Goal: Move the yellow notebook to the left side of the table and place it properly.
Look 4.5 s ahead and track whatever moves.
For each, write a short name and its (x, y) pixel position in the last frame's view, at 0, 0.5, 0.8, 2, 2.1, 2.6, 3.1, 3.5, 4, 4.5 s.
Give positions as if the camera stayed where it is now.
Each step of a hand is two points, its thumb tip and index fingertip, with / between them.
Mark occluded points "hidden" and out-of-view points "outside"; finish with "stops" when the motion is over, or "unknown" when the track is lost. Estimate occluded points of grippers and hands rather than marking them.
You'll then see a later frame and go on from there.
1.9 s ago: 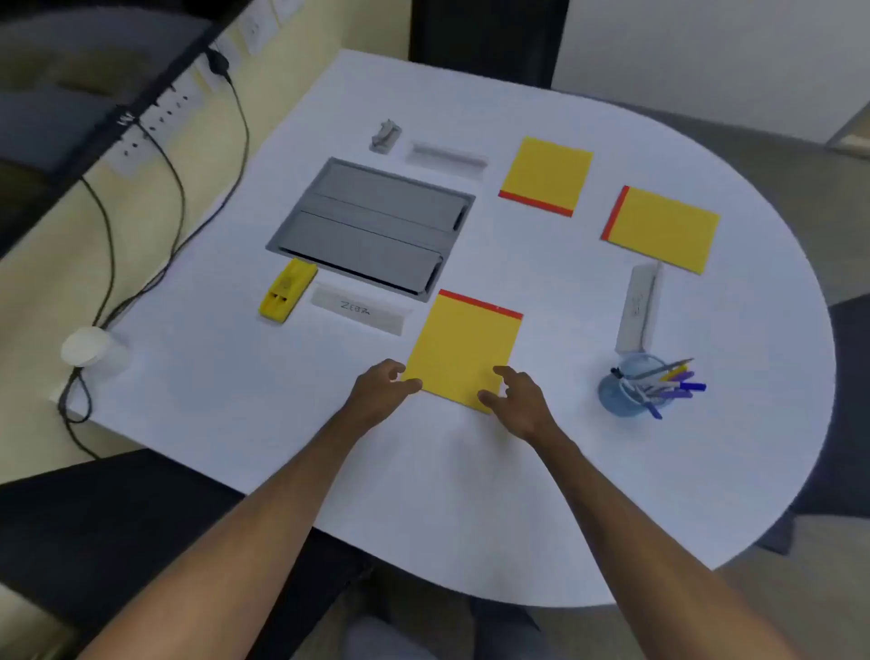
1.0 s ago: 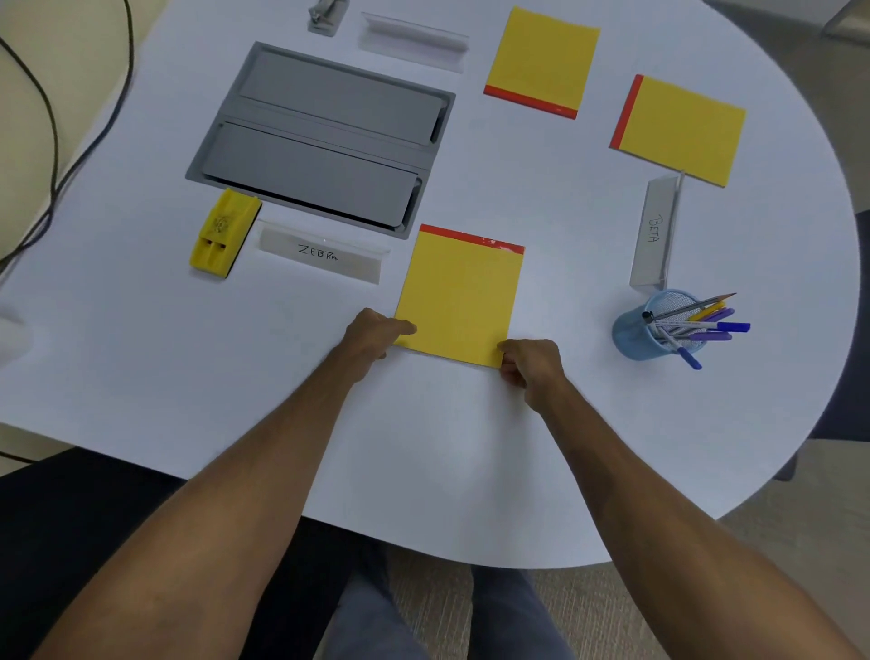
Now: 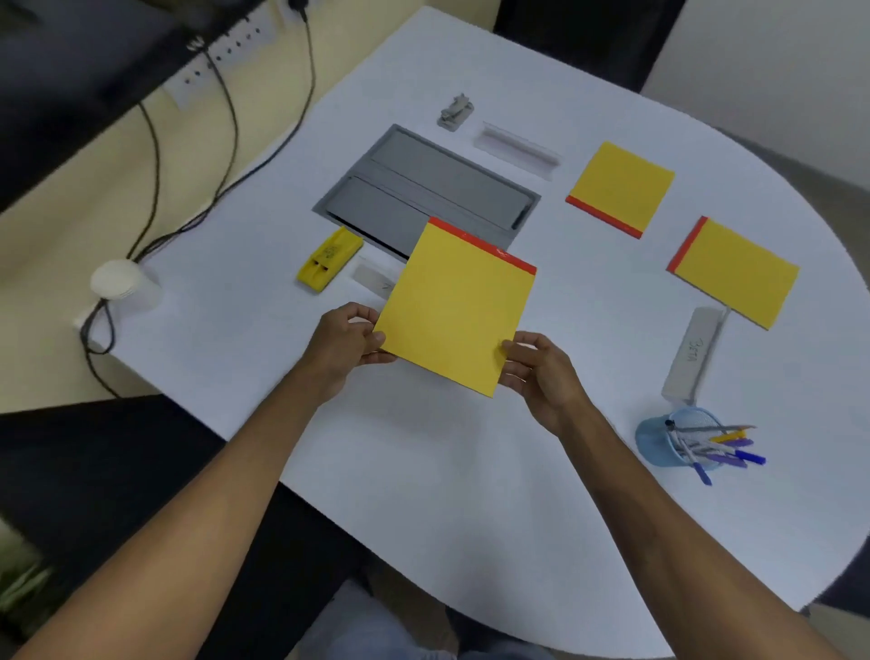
yellow notebook with red spine: (455, 305) (303, 247) (257, 232) (246, 245) stops
yellow whiteboard eraser: (329, 259) (329, 259) (329, 259) (329, 259) (329, 259) (329, 259) (323, 266) (318, 250) (292, 180) (272, 176)
left hand: (375, 336)/(375, 326) (200, 270)/(206, 268) (228, 277)/(228, 273) (213, 284)/(209, 286) (206, 281)/(204, 283) (201, 282)/(201, 278) (236, 282)/(234, 277) (270, 272)/(257, 259) (286, 255)/(264, 239) (287, 254)/(263, 237)
right hand: (500, 348)/(502, 339) (340, 278)/(345, 263) (280, 258)/(288, 244) (295, 213)/(294, 216) (293, 212)/(295, 216) (289, 216)/(290, 214) (334, 253)/(304, 239) (335, 246)/(311, 232) (297, 191)/(307, 171) (282, 188)/(292, 175)

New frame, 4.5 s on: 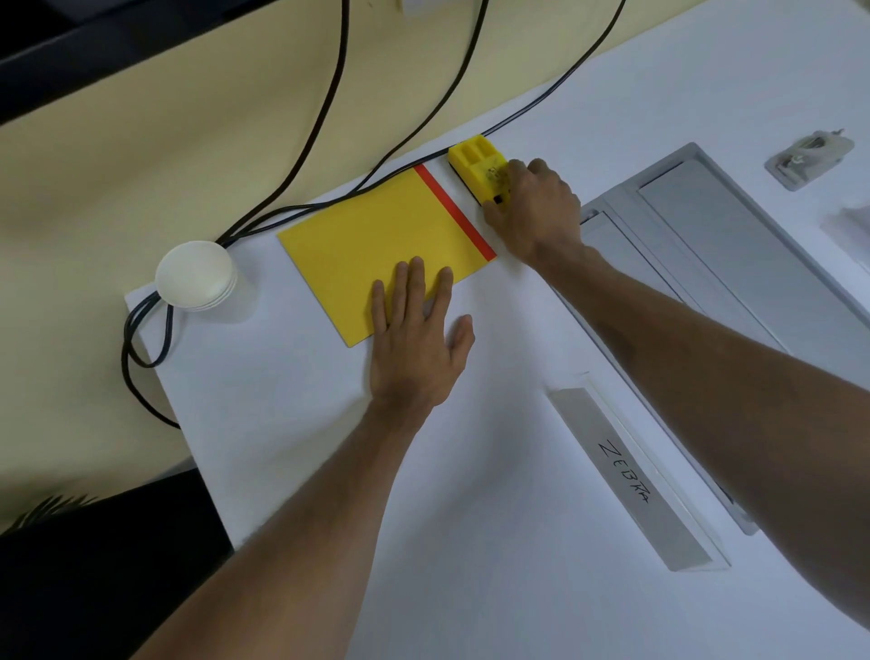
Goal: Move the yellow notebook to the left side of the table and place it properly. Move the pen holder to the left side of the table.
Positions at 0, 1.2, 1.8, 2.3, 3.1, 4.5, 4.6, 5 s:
blue pen holder with pens: hidden outside outside outside outside (752, 378) (694, 312) (612, 193)
left hand: (464, 316)/(435, 270) (528, 343)/(502, 281) outside outside outside (535, 393)/(517, 325) (524, 366)/(504, 306) (511, 348)/(480, 299)
right hand: (492, 198)/(513, 179) (730, 451)/(735, 410) outside outside outside (699, 420)/(794, 348) (654, 356)/(732, 293) (581, 220)/(638, 176)

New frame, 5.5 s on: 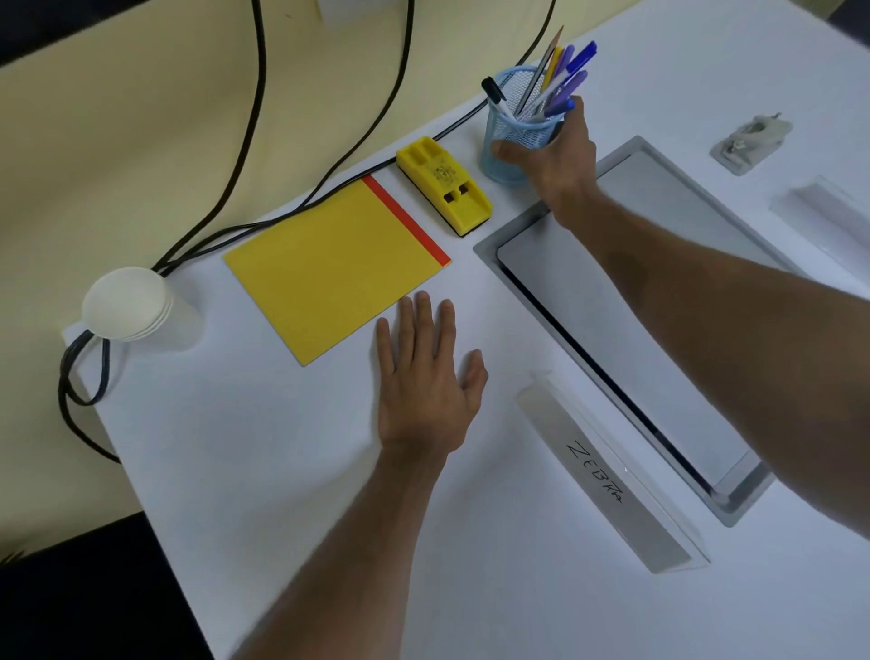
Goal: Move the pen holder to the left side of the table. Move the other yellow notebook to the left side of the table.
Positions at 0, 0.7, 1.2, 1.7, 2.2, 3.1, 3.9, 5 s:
blue pen holder with pens: (521, 124) (504, 116) stops
left hand: (474, 353)/(437, 302) (474, 353)/(437, 304) (470, 355)/(435, 307) (524, 394)/(485, 328) outside unknown
right hand: (492, 140)/(540, 106) (477, 135)/(526, 99) (533, 160)/(590, 133) outside unknown

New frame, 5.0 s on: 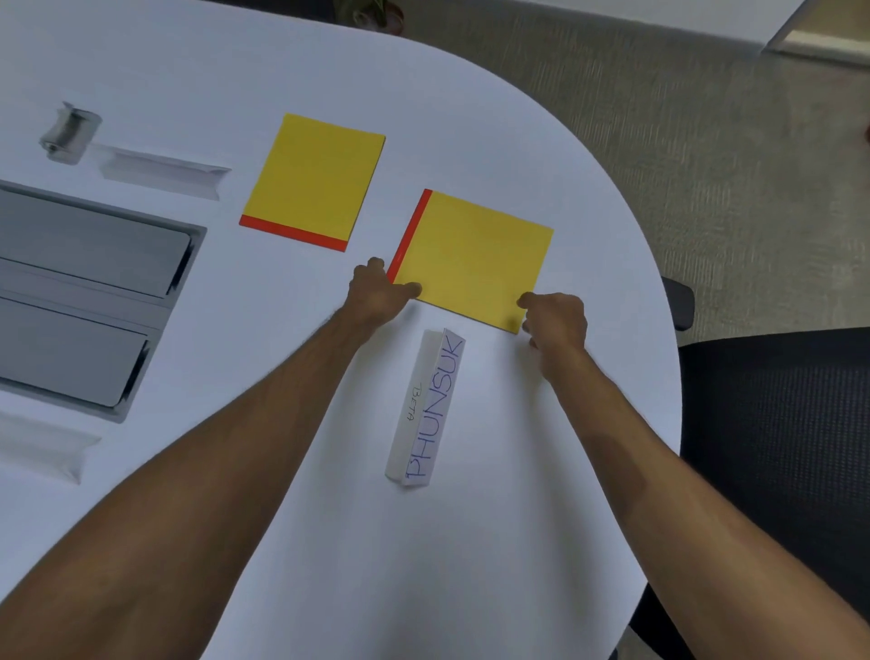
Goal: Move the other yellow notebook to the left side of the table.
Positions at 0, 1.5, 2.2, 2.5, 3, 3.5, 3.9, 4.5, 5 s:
yellow notebook with red spine: (470, 259) (425, 289) (224, 518) (30, 638) outside outside outside outside outside
left hand: (421, 283)/(378, 262) (305, 314)/(321, 295) outside/(164, 604) outside outside outside outside outside outside
right hand: (522, 303)/(527, 315) (507, 361)/(508, 332) (320, 643)/(331, 594) (232, 616)/(211, 603) outside outside outside outside outside

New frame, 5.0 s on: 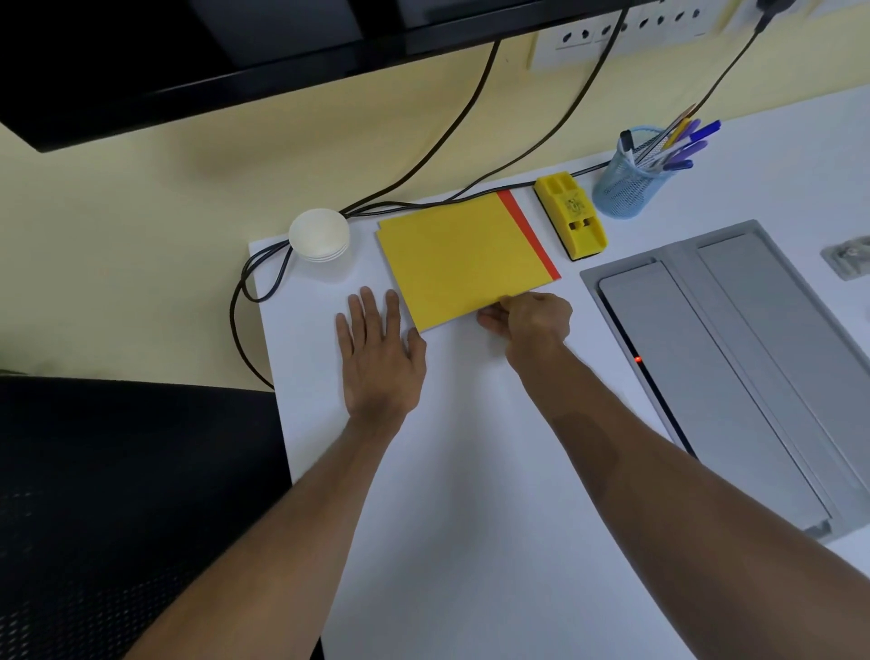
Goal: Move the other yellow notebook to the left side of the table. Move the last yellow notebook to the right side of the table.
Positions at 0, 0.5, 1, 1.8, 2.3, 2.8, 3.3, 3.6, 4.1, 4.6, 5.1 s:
left hand: (409, 332)/(383, 295) (404, 333)/(383, 295) (404, 335)/(383, 296) (555, 497)/(533, 425) unknown
right hand: (509, 310)/(502, 305) (507, 309)/(500, 303) (507, 297)/(509, 298) (734, 563)/(721, 506) unknown

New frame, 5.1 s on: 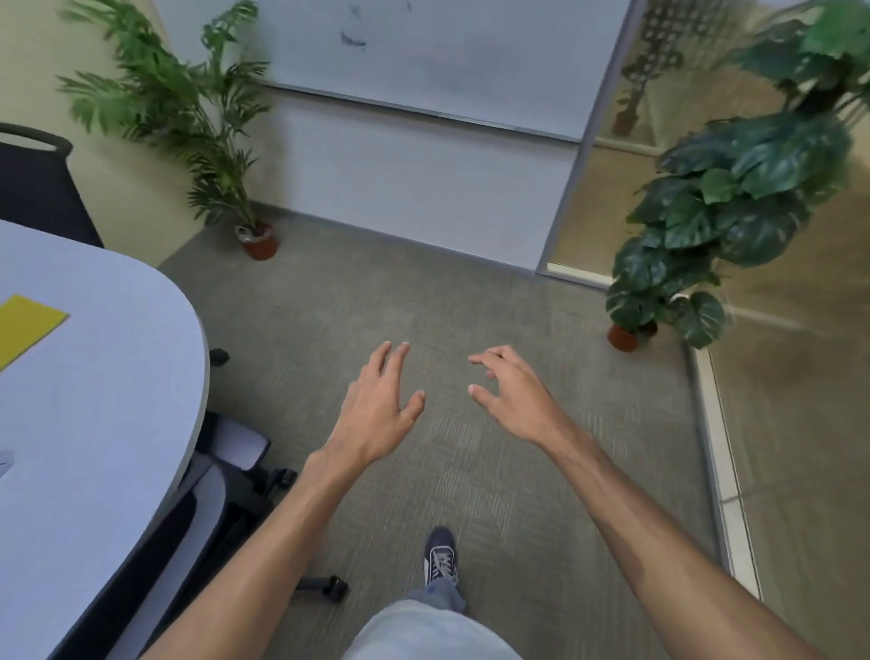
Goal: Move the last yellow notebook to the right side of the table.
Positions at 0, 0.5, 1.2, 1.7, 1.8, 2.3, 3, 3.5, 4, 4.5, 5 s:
yellow notebook with red spine: (23, 328) (23, 328) (23, 328) (23, 328) (23, 328) (23, 328) (23, 328) (23, 328) outside outside outside
left hand: (421, 393)/(399, 344) (358, 275)/(329, 251) (276, 198)/(239, 192) (183, 183)/(148, 185) (164, 178)/(128, 180) (82, 168)/(45, 176) (9, 203)/outside (30, 281)/(34, 312) (39, 307)/(44, 307) (28, 292)/(17, 297) outside
right hand: (472, 392)/(473, 363) (403, 266)/(396, 250) (298, 181)/(282, 175) (196, 165)/(180, 164) (176, 162)/(160, 160) (90, 162)/(69, 163) (4, 201)/outside (4, 268)/outside outside outside outside

